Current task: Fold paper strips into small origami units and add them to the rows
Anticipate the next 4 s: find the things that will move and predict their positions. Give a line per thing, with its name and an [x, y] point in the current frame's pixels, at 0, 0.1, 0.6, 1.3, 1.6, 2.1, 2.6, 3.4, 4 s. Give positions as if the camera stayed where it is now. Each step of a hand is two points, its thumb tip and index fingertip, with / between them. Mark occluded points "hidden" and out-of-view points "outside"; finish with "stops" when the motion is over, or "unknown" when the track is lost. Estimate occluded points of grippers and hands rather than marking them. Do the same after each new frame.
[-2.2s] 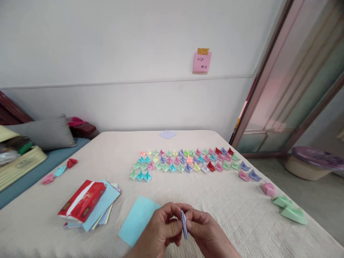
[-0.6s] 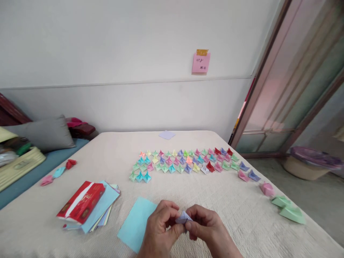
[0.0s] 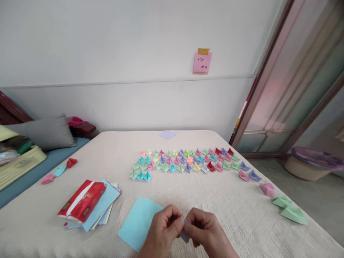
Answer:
lavender origami piece: [185, 229] [183, 231] [180, 223] [184, 218] [183, 219] [184, 222] [183, 219] [183, 216] [184, 216]
left hand: [185, 217]/[181, 225] [183, 216]/[180, 226] [178, 209]/[175, 219] [184, 224]/[181, 219] [184, 224]/[182, 221] [182, 224]/[181, 227] [174, 217]/[179, 223] [183, 224]/[176, 215] [181, 214]/[182, 216]
right hand: [180, 223]/[188, 232] [180, 223]/[186, 232] [176, 227]/[181, 237] [184, 220]/[190, 222] [182, 222]/[188, 226] [185, 226]/[186, 231] [188, 231]/[183, 230] [185, 219]/[186, 224] [186, 216]/[188, 227]

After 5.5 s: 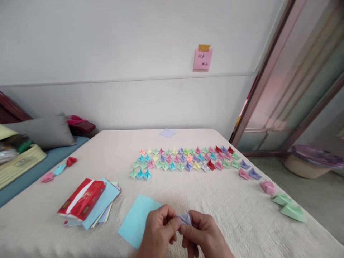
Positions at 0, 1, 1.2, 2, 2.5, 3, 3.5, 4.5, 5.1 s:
lavender origami piece: [184, 220] [179, 210] [182, 214] [182, 226] [181, 217] [183, 219] [182, 219] [180, 225] [177, 216]
left hand: [181, 216]/[178, 225] [180, 212]/[176, 215] [185, 219]/[179, 221] [179, 226]/[181, 227] [182, 220]/[179, 214] [184, 220]/[182, 220] [186, 223]/[185, 223] [178, 211]/[174, 226] [181, 220]/[177, 209]
right hand: [178, 222]/[183, 233] [186, 211]/[186, 213] [184, 215]/[188, 225] [186, 226]/[186, 235] [191, 228]/[185, 233] [183, 220]/[185, 227] [184, 220]/[185, 231] [182, 218]/[190, 233] [181, 215]/[189, 230]

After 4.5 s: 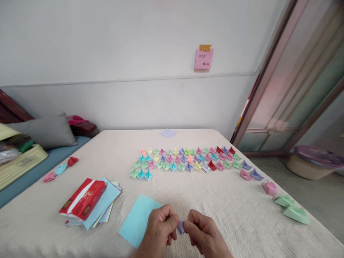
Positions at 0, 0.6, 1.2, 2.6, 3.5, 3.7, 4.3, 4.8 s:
lavender origami piece: [181, 226] [178, 217] [181, 215] [183, 217] [186, 216] [186, 216] [186, 213] [187, 213]
left hand: [179, 212]/[175, 227] [182, 221]/[178, 210] [177, 213]/[179, 210] [180, 218]/[186, 220] [179, 212]/[179, 214] [179, 211]/[178, 213] [175, 208]/[176, 211] [176, 215]/[181, 217]
right hand: [183, 219]/[191, 234] [182, 216]/[190, 232] [182, 217]/[182, 218] [190, 217]/[184, 218] [194, 214]/[192, 226] [194, 214]/[192, 224] [200, 209]/[202, 220] [195, 213]/[194, 215]

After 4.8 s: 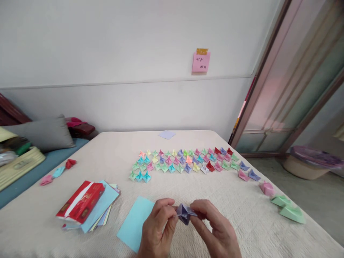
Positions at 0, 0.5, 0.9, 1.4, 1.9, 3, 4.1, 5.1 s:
lavender origami piece: [184, 214] [186, 214] [185, 212] [186, 217] [184, 216] [181, 216] [173, 211] [174, 215]
left hand: [174, 216]/[179, 217] [179, 223]/[186, 224] [175, 216]/[179, 218] [180, 220]/[184, 221] [181, 222]/[181, 218] [183, 220]/[184, 215] [174, 212]/[175, 208] [170, 200]/[176, 208]
right hand: [192, 214]/[191, 216] [193, 211]/[190, 206] [193, 213]/[190, 206] [195, 217]/[189, 206] [191, 218]/[187, 206] [185, 221]/[182, 209] [185, 224]/[174, 217] [187, 222]/[183, 236]

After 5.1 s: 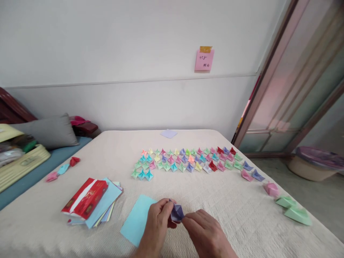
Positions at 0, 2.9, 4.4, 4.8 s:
lavender origami piece: [177, 213] [163, 189] [158, 175] [158, 175]
left hand: [173, 199]/[178, 206] [123, 173]/[122, 171] [126, 172]/[130, 173] [149, 201]/[153, 204]
right hand: [190, 220]/[186, 234] [162, 189]/[162, 193] unknown

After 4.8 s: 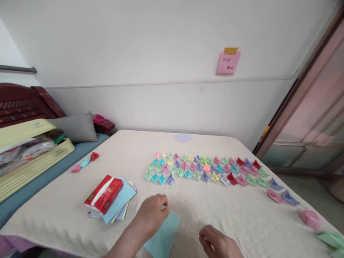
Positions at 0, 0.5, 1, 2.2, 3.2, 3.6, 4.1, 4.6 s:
light turquoise paper sheet: [164, 235] [156, 222] [186, 213] [199, 220] [193, 213] [197, 218] [198, 218] [205, 228]
left hand: [166, 208]/[169, 212] [175, 254]/[182, 246] [174, 196]/[174, 200] [182, 206]/[177, 219] [189, 214]/[187, 210] [193, 222]/[193, 216] [200, 234]/[201, 227] [199, 232]/[192, 202]

